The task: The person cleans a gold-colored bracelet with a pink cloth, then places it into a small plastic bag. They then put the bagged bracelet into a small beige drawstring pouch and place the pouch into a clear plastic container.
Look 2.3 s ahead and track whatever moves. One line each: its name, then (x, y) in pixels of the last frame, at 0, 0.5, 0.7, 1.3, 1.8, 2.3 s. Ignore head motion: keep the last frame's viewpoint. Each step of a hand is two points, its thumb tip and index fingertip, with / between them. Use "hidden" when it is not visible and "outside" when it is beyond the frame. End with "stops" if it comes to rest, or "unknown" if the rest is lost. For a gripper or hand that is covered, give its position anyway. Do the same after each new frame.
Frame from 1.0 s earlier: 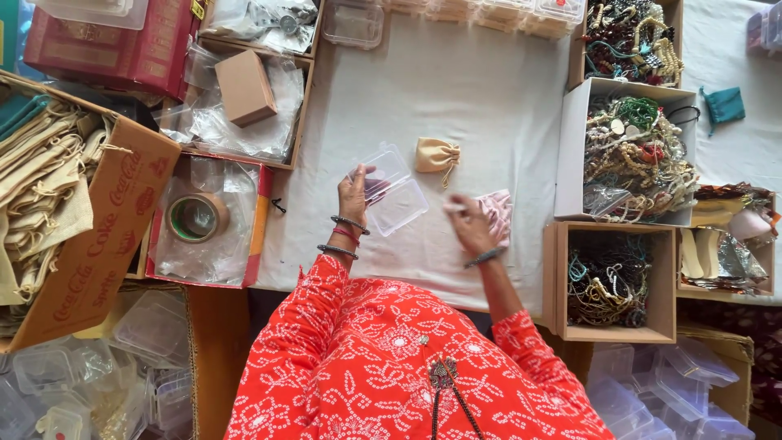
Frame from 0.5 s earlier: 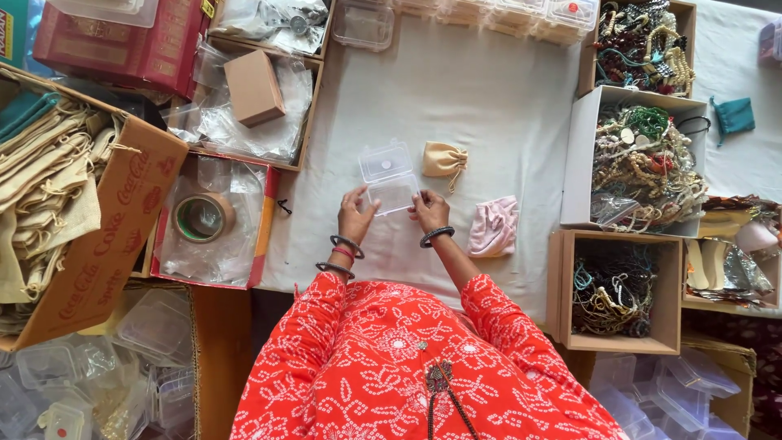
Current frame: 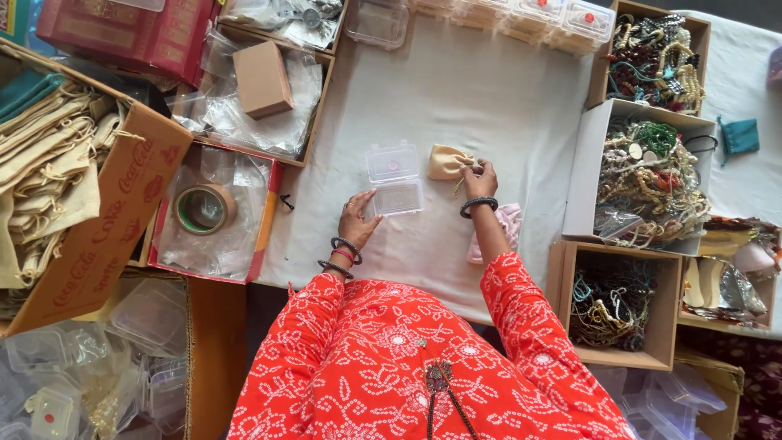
small beige drawstring pouch: (448, 163) (455, 174) (426, 190) (395, 197) (398, 195) (398, 186)
left hand: (382, 217)/(375, 187) (382, 218)/(375, 188) (383, 218)/(376, 187) (393, 221)/(377, 186) (395, 212)/(384, 193) (401, 206)/(388, 192)
right hand: (462, 165)/(478, 160) (472, 175)/(479, 174) (447, 186)/(452, 179) (406, 193)/(413, 187) (412, 188)/(415, 186) (418, 180)/(422, 180)

